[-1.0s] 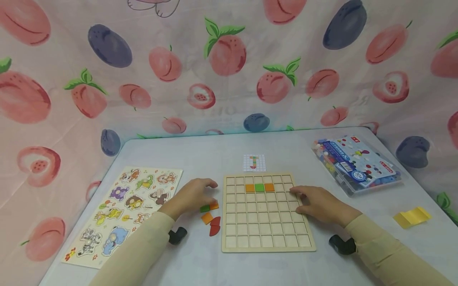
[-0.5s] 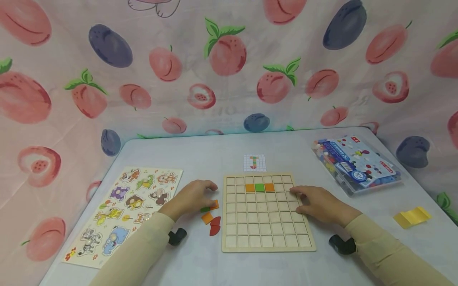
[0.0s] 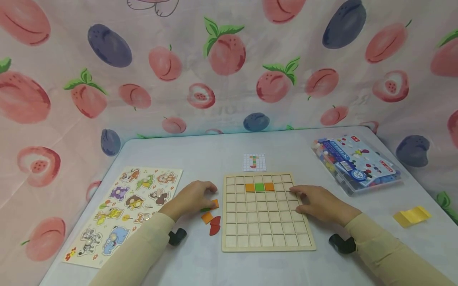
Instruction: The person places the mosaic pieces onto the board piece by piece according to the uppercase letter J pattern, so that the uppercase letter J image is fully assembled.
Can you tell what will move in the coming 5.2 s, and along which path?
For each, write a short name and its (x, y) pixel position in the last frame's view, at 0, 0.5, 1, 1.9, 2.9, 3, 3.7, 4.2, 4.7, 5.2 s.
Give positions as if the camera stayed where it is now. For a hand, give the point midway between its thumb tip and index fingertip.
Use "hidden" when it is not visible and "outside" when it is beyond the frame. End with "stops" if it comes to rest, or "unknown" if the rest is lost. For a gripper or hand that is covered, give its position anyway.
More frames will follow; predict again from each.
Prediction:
orange square tile: (215, 204) (215, 203) (215, 202) (216, 207) (214, 200) (214, 200) (215, 199) (218, 195) (226, 194) (238, 193)
left hand: (219, 200) (218, 200) (218, 201) (219, 202) (217, 200) (216, 200) (215, 199) (218, 195) (228, 193) (240, 194)

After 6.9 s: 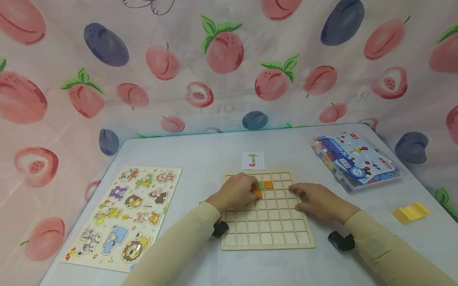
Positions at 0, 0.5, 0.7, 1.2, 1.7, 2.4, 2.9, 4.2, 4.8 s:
left hand: (260, 192) (261, 193) (260, 193) (260, 193) (260, 192) (243, 188) (229, 188) (208, 198) (204, 203)

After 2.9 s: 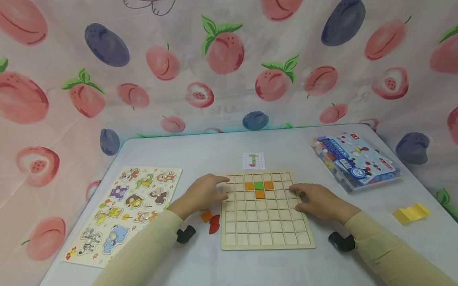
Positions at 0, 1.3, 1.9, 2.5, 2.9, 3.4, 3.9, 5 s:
green square tile: hidden (204, 205) (204, 205) (204, 204) (205, 204) (205, 203) (208, 198) (238, 201)
left hand: (230, 188) (208, 198) (205, 203) (203, 203) (204, 203) (205, 203) (207, 198) (237, 201)

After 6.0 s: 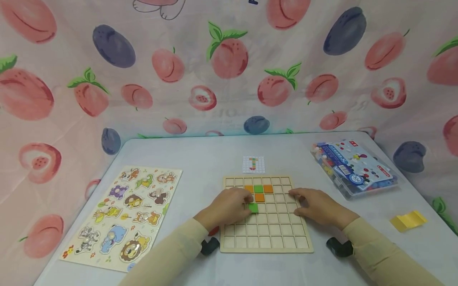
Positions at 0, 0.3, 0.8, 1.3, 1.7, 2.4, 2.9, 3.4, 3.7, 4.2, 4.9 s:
left hand: (251, 207) (253, 207) (254, 206) (255, 205) (255, 205) (255, 206) (255, 206) (257, 206) (257, 207) (251, 202) (228, 200)

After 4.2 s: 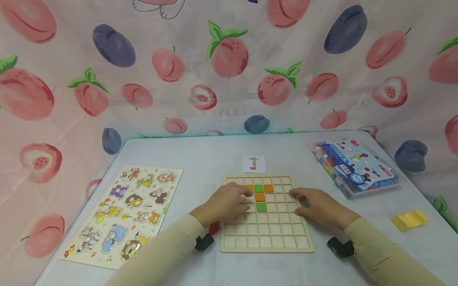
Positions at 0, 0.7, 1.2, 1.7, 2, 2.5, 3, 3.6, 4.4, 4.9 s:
orange square tile: hidden (207, 219) (207, 219) (207, 219) (207, 219) (207, 216) (206, 215) (205, 214) (209, 210) (219, 211)
left hand: (251, 201) (228, 200) (220, 203) (213, 208) (212, 210) (210, 214) (208, 215) (204, 214) (207, 209) (218, 209)

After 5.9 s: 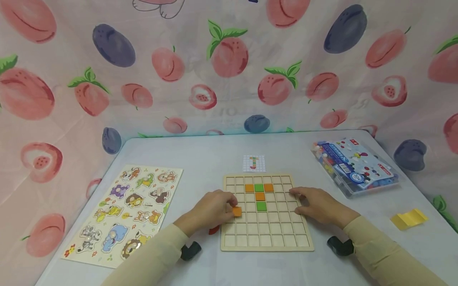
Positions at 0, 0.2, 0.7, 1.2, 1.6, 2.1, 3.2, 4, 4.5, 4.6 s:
orange square tile: (237, 211) (240, 212) (248, 214) (254, 215) (257, 216) (260, 216) stops
left hand: (235, 210) (239, 211) (246, 212) (253, 212) (256, 213) (258, 212) (260, 214) (252, 210) (236, 208) (233, 207)

